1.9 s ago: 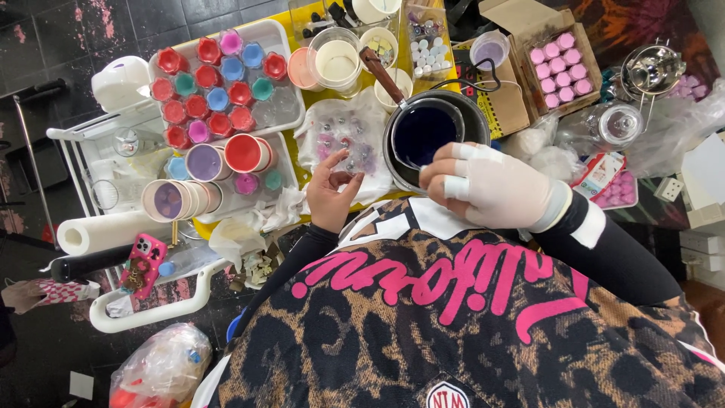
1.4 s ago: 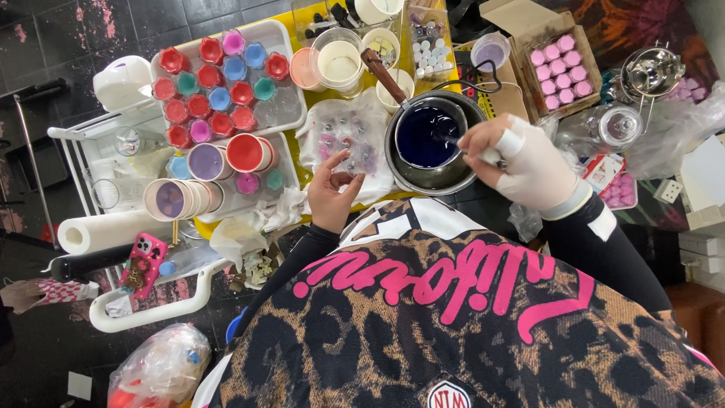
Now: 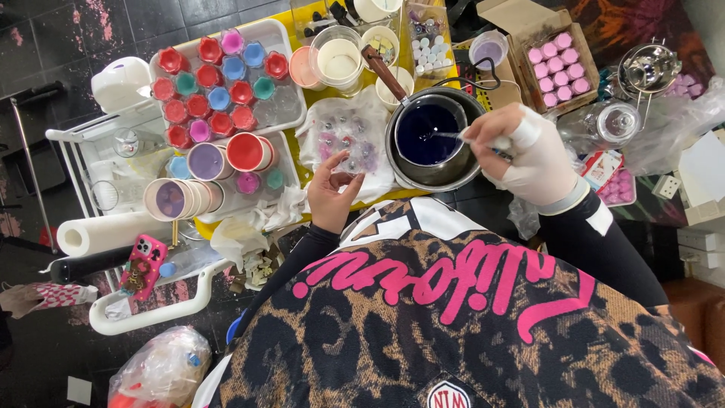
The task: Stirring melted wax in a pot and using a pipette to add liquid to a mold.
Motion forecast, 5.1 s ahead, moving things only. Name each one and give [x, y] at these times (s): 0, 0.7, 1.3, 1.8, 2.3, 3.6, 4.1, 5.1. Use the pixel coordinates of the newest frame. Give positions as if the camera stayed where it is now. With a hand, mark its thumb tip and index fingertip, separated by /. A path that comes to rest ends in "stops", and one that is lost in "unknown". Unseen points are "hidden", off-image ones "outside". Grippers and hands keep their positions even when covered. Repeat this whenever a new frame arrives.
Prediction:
long metal spoon with white wrapped handle: [467, 137] [457, 155] [459, 149] [473, 124] [469, 126] [503, 114] [492, 120] [499, 118]
small clear heart-shaped mold: [344, 169] [347, 165] [350, 170] [360, 156] [356, 153] [410, 133] [410, 144] [408, 145]
left hand: [362, 178]/[345, 153] [353, 174]/[339, 152] [367, 179]/[347, 152] [372, 171]/[351, 145] [371, 165]/[349, 137] [415, 151]/[408, 120] [413, 160]/[410, 144] [411, 159]/[398, 125]
right hand: [476, 151]/[486, 142] [454, 173]/[452, 153] [461, 166]/[463, 147] [491, 132]/[499, 123] [497, 110]/[500, 110] [552, 98]/[557, 102] [536, 105]/[540, 106] [547, 100]/[551, 104]

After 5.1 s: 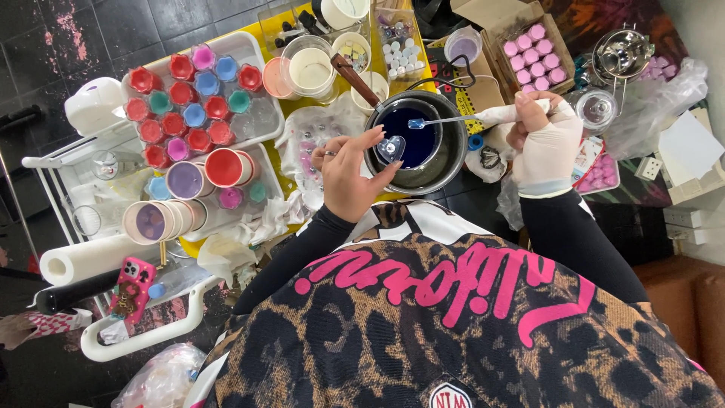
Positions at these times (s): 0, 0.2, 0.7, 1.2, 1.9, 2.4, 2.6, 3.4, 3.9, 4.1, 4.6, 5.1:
long metal spoon with white wrapped handle: [479, 117] [485, 115] [477, 122] [477, 122] [472, 135] [478, 131] [491, 112] [449, 124] [479, 113] [476, 120] [472, 125] [467, 138]
left hand: [394, 163]/[378, 130] [395, 159]/[382, 133] [402, 157]/[386, 130] [403, 157]/[386, 131] [406, 159]/[388, 135] [408, 160]/[390, 135] [405, 160]/[387, 136] [385, 162]/[366, 138] [401, 156]/[384, 130] [405, 154]/[388, 128] stops
right hand: [524, 97]/[528, 100] [533, 93]/[539, 96] [524, 99]/[531, 101] [521, 104]/[530, 103] [505, 130]/[516, 127] [519, 121]/[526, 120] [540, 98]/[549, 100] [487, 104]/[491, 107] [527, 92]/[533, 94] [524, 99]/[531, 101] [517, 110]/[521, 110] [498, 139]/[510, 140]

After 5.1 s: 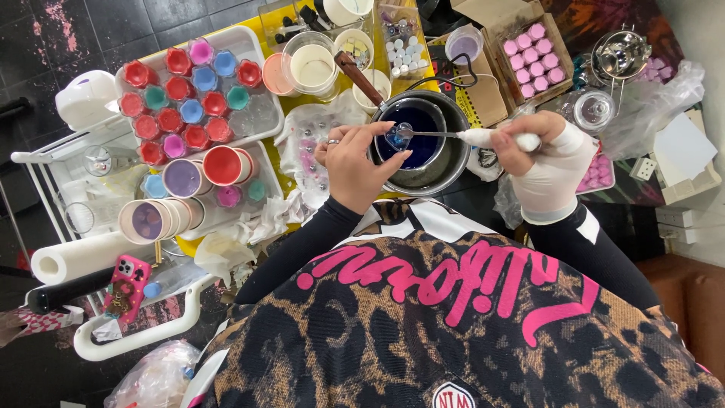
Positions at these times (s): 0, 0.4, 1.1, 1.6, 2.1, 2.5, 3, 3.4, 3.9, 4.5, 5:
long metal spoon with white wrapped handle: [466, 136] [471, 135] [474, 115] [472, 116] [448, 126] [471, 111] [486, 110] [488, 111] [482, 114] stops
left hand: [405, 154]/[388, 128] [405, 154]/[389, 128] [402, 156]/[397, 132] [403, 158]/[394, 129] [400, 159]/[381, 124] [396, 159]/[376, 120] [398, 157]/[376, 115] [402, 158]/[381, 118] [402, 163]/[373, 119] [405, 170]/[378, 125] [406, 168]/[374, 126]
right hand: [497, 137]/[509, 138] [507, 134]/[515, 145] [511, 100]/[516, 103] [505, 103]/[511, 101] [479, 108]/[481, 109] [515, 94]/[520, 96] [533, 91]/[542, 94] [535, 92]/[542, 96] [529, 96]/[538, 99] stops

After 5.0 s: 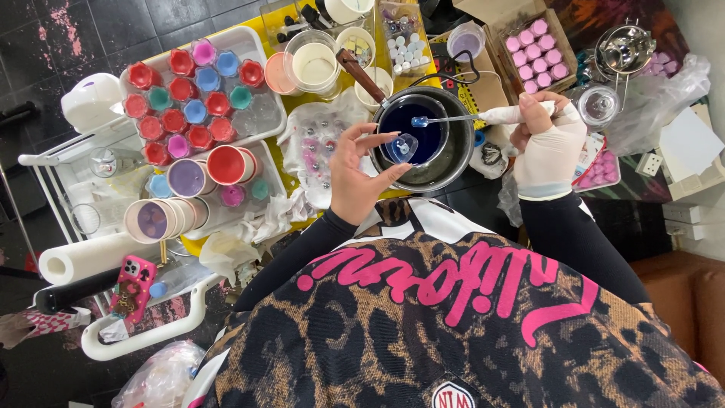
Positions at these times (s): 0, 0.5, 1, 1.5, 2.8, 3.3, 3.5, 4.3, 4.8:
long metal spoon with white wrapped handle: [483, 117] [483, 116] [484, 115] [481, 116] [490, 115] [490, 123] [487, 126] [474, 139] [512, 108]
left hand: [406, 168]/[374, 126] [404, 169]/[374, 130] [406, 170]/[372, 129] [401, 169]/[372, 131] [395, 158]/[370, 118] [410, 160]/[388, 113] [411, 159]/[389, 112] [415, 156]/[388, 117] [412, 153]/[386, 123]
right hand: [529, 98]/[536, 100] [529, 98]/[535, 102] [528, 96]/[537, 99] [526, 99]/[534, 100] [541, 97]/[548, 99] [539, 106]/[545, 108] [532, 111]/[540, 112] [502, 143]/[513, 148] [569, 95]/[573, 98]

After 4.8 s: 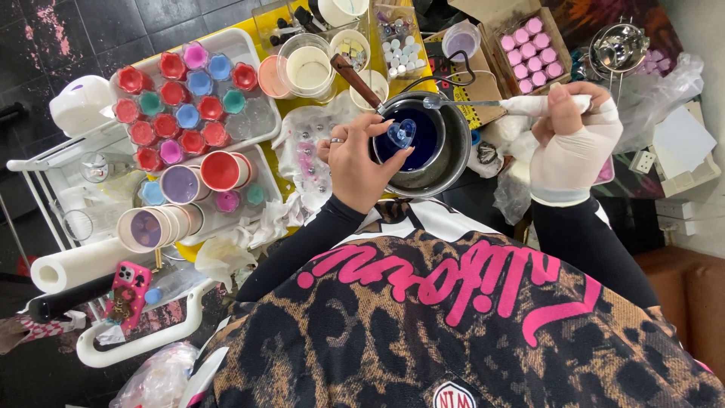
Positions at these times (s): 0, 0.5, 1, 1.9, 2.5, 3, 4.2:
long metal spoon with white wrapped handle: [505, 104] [481, 114] [474, 119] [445, 128] [478, 112] [478, 121] [491, 117]
small clear heart-shaped mold: [401, 134] [399, 136] [398, 144] [388, 157] [388, 143] [397, 135] [397, 135]
left hand: [406, 150]/[380, 119] [404, 152]/[370, 123] [405, 164]/[364, 125] [390, 175]/[363, 128] [392, 159]/[363, 126] [402, 150]/[369, 119] [400, 151]/[371, 125]
right hand: [561, 91]/[565, 93] [522, 101]/[529, 103] [512, 105]/[518, 105] [478, 111]/[482, 112] [525, 94]/[532, 98] [527, 107]/[533, 108] [545, 110]/[548, 118]

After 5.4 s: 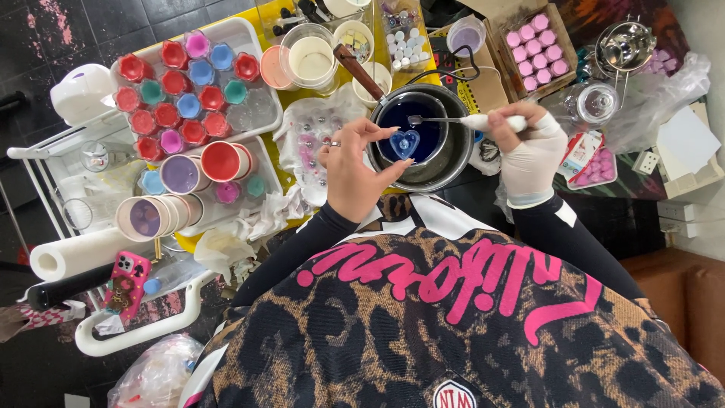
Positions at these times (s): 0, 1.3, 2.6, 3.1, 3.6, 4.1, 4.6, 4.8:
long metal spoon with white wrapped handle: [466, 121] [481, 117] [488, 115] [453, 125] [465, 112] [482, 117] [474, 130] [469, 136]
right hand: [495, 116]/[501, 114] [532, 103]/[539, 107] [538, 109]/[543, 110] [477, 118]/[481, 116] [507, 97]/[510, 100] [536, 101]/[541, 105] [514, 127]/[522, 125] [501, 142]/[512, 146]

